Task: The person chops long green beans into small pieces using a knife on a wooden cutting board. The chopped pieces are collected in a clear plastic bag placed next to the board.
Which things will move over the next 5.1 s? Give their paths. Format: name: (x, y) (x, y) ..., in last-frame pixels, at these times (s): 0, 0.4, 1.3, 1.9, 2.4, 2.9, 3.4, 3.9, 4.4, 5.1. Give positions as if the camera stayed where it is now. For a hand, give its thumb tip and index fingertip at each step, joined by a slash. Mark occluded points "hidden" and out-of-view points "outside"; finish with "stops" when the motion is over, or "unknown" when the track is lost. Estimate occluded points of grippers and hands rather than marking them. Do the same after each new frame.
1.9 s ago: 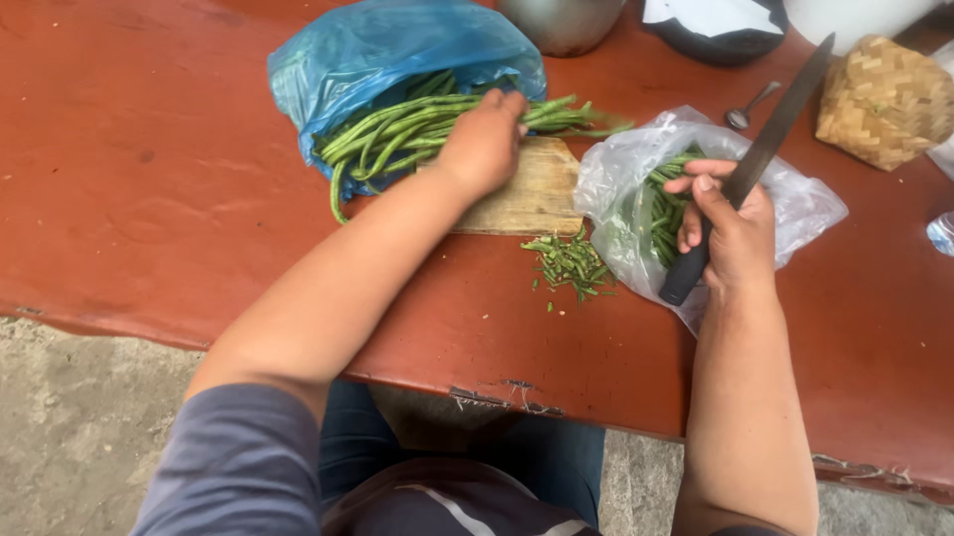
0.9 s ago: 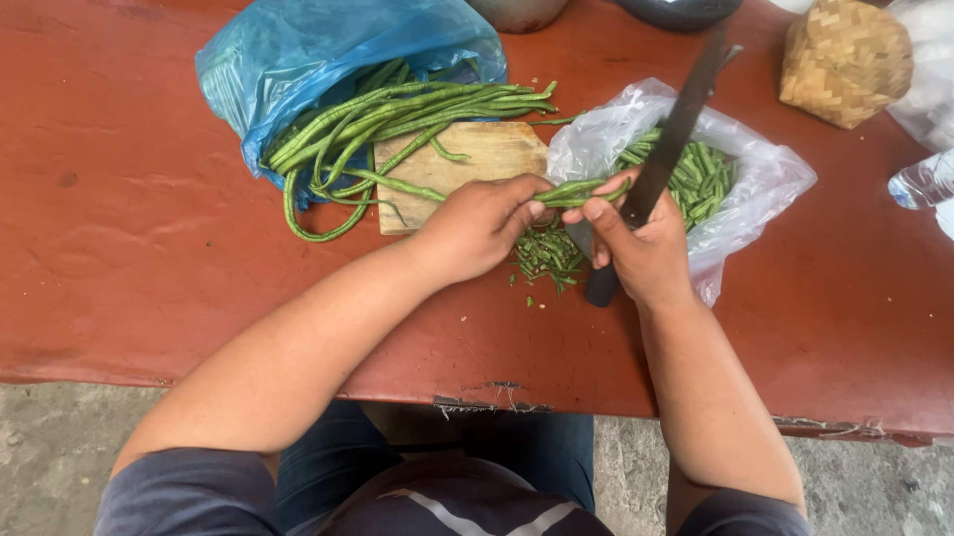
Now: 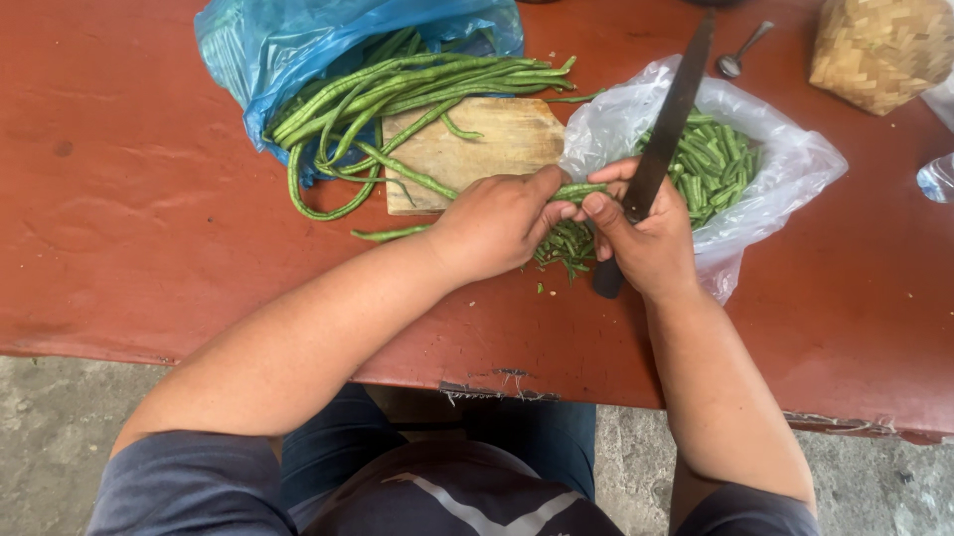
long knife with black handle: (657, 153) (592, 181) (576, 184) (584, 191) (642, 164) (667, 151) (578, 180) (607, 168) (638, 160) (594, 178)
small bunch of long green beans: (484, 208) (472, 212) (473, 229) (472, 211) (477, 220) (484, 213) (485, 216) (503, 242) (499, 234) (518, 205)
left hand: (568, 208)/(551, 192) (553, 186)/(536, 183) (571, 215)/(552, 208) (539, 201)/(545, 208) (558, 216)/(556, 218) (556, 184)/(551, 199) (558, 185)/(550, 206) (588, 230)/(585, 236) (569, 200)/(569, 161) (550, 184)/(548, 195)
right hand: (593, 197)/(597, 178) (619, 190)/(578, 151) (590, 188)/(572, 203) (602, 188)/(565, 193) (572, 219)/(579, 202) (690, 187)/(635, 129) (597, 196)/(573, 155) (619, 171)/(617, 176) (600, 195)/(592, 181) (616, 191)/(593, 136)

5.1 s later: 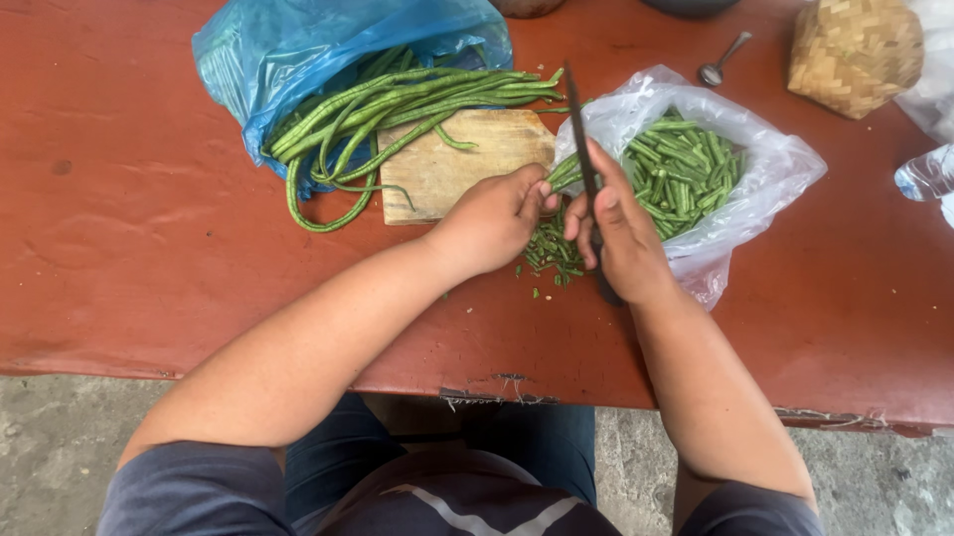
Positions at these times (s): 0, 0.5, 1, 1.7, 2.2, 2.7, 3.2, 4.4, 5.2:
long knife with black handle: (589, 182) (584, 183) (620, 165) (579, 183) (573, 183) (732, 144) (632, 166) (579, 185) (621, 166)
small bunch of long green beans: (514, 208) (518, 220) (528, 235) (525, 213) (545, 206) (537, 215) (550, 223) (554, 214) (547, 224)
left hand: (546, 188)/(544, 198) (559, 195)/(558, 211) (567, 216)/(569, 220) (549, 201)/(544, 209) (561, 205)/(560, 217) (551, 208)/(557, 178) (554, 225)/(569, 191) (557, 218)/(563, 225) (573, 219)/(574, 236)
right hand: (611, 194)/(587, 140) (601, 195)/(579, 169) (585, 196)/(594, 186) (596, 200)/(569, 163) (589, 200)/(582, 180) (782, 124)/(723, 133) (587, 194)/(585, 191) (594, 194)/(585, 186) (584, 207)/(582, 202)

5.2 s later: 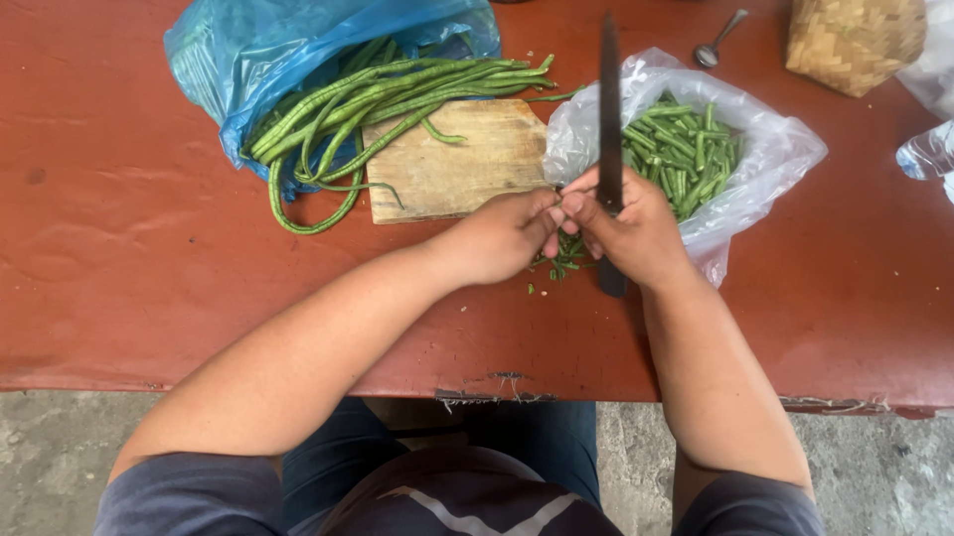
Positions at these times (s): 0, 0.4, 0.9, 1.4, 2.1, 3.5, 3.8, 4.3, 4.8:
long knife with black handle: (610, 156) (656, 132) (570, 175) (597, 161) (641, 137) (562, 175) (564, 172) (724, 130) (679, 134)
small bunch of long green beans: (537, 217) (547, 184) (547, 185) (559, 201) (561, 185) (555, 211) (561, 204) (527, 218) (535, 202)
left hand: (562, 212)/(564, 229) (541, 195)/(542, 216) (545, 191)/(548, 214) (553, 213)/(554, 220) (552, 196)/(554, 193) (553, 202)/(549, 204) (550, 197)/(548, 199) (537, 234)/(530, 230) (529, 192)/(534, 172)
right hand: (573, 199)/(571, 194) (659, 158)/(631, 120) (591, 190)/(566, 159) (594, 186)/(578, 184) (639, 161)/(607, 157) (579, 188)/(564, 182) (587, 189)/(566, 177) (765, 108)/(728, 116) (627, 188)/(620, 154)

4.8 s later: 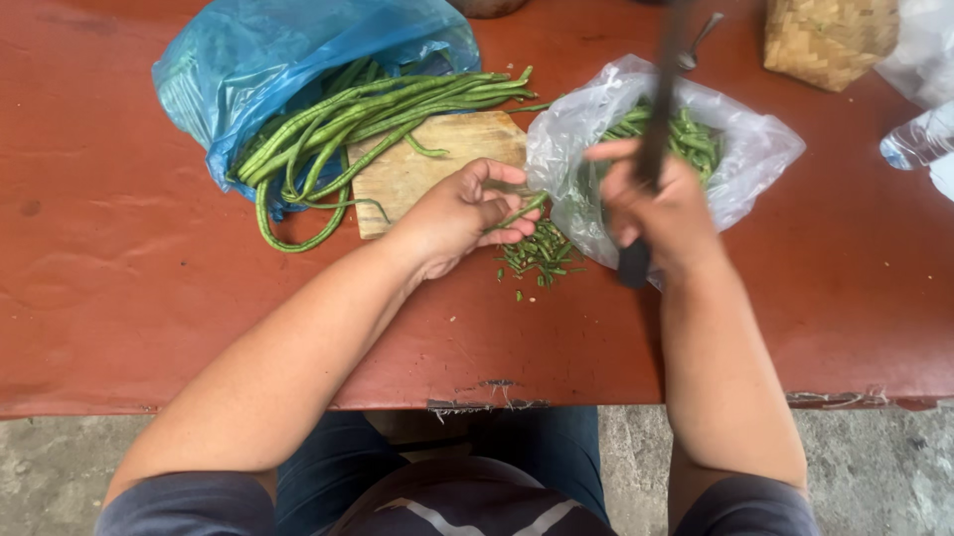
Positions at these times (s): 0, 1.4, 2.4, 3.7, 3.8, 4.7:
long knife with black handle: (654, 137) (535, 186) (711, 119) (693, 132) (694, 132) (670, 154)
small bunch of long green beans: (520, 210) (533, 186) (520, 221) hidden hidden hidden
small bunch of long green beans: hidden hidden hidden (388, 106) (386, 104) (441, 127)
left hand: (513, 200)/(518, 180) (518, 188)/(512, 189) (509, 232)/(515, 231) (422, 122)/(424, 118) (417, 131)/(421, 125) (433, 143)/(448, 121)
right hand: (607, 192)/(599, 158) (547, 204)/(531, 157) (745, 100)/(693, 104) (726, 112)/(667, 120) (728, 111)/(666, 119) (655, 178)/(617, 135)

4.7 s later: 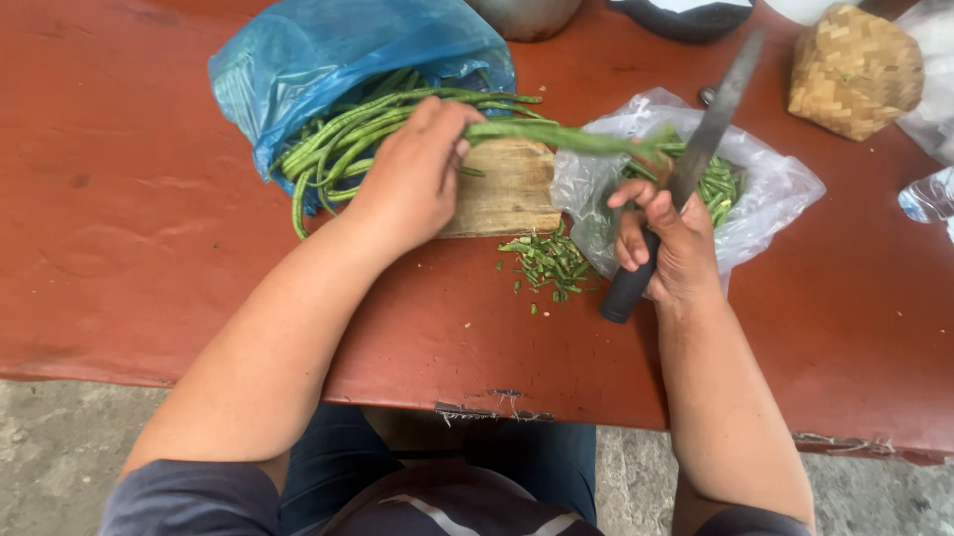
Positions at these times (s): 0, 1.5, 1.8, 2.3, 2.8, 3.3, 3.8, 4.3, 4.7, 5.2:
long knife with black handle: (686, 174) (650, 170) (649, 169) (581, 203) (551, 201) (558, 203) (578, 198) (601, 192) (673, 165) (582, 200)
small bunch of long green beans: (470, 131) (445, 285) (443, 286) (436, 273) (431, 272) (444, 284) (455, 291) (432, 276) (453, 260) (438, 249)
left hand: (460, 145)/(476, 126) (554, 218)/(550, 230) (558, 219)/(558, 232) (543, 213)/(535, 207) (541, 208)/(535, 215) (553, 230)/(547, 220) (563, 255)/(567, 238) (534, 222)/(536, 193) (548, 232)/(548, 220) (544, 211)/(551, 234)
right hand: (670, 196)/(636, 153) (575, 229)/(586, 201) (574, 231)/(588, 209) (607, 212)/(566, 170) (568, 219)/(550, 175) (571, 210)/(558, 216) (594, 202)/(574, 217) (583, 217)/(566, 195) (613, 196)/(619, 189) (602, 218)/(571, 170)

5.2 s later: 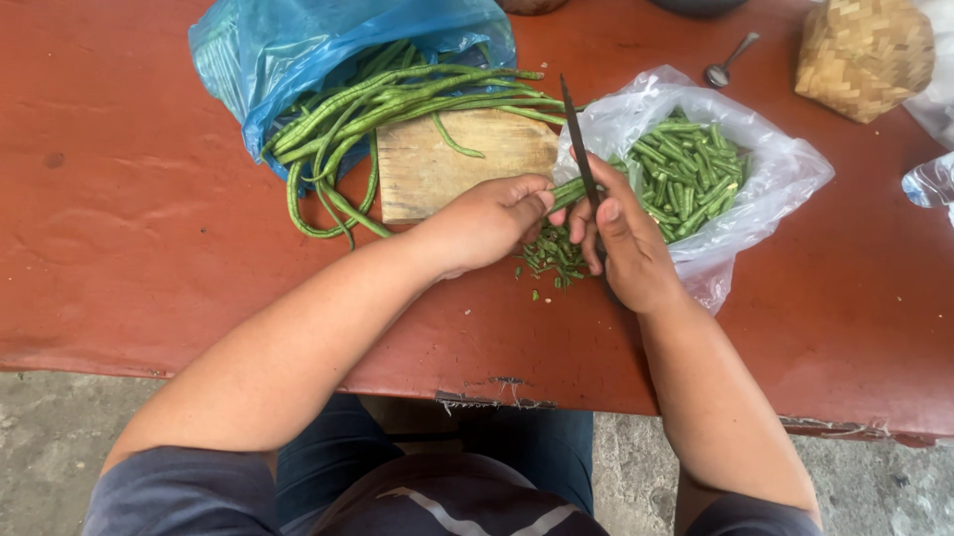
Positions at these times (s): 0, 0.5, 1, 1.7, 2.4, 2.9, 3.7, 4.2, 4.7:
long knife with black handle: (590, 188) (591, 190) (597, 188) (646, 166) (596, 186) (579, 187) (712, 143) (619, 175) (650, 168)
small bunch of long green beans: (440, 238) (440, 237) (454, 250) (456, 255) (445, 236) (445, 236) (448, 251) (450, 248) (448, 230)
left hand: (549, 198)/(556, 222) (553, 201)/(558, 227) (562, 217)/(563, 228) (564, 225)/(564, 221) (556, 199)/(549, 212) (555, 198)/(553, 221) (580, 232)/(568, 231) (563, 228)/(562, 163) (551, 193)/(547, 207)
right hand: (612, 207)/(578, 156) (614, 212)/(575, 169) (619, 202)/(583, 201) (638, 195)/(607, 179) (616, 213)/(588, 156) (599, 217)/(580, 162) (736, 129)/(722, 138) (581, 214)/(581, 209) (672, 192)/(628, 139)

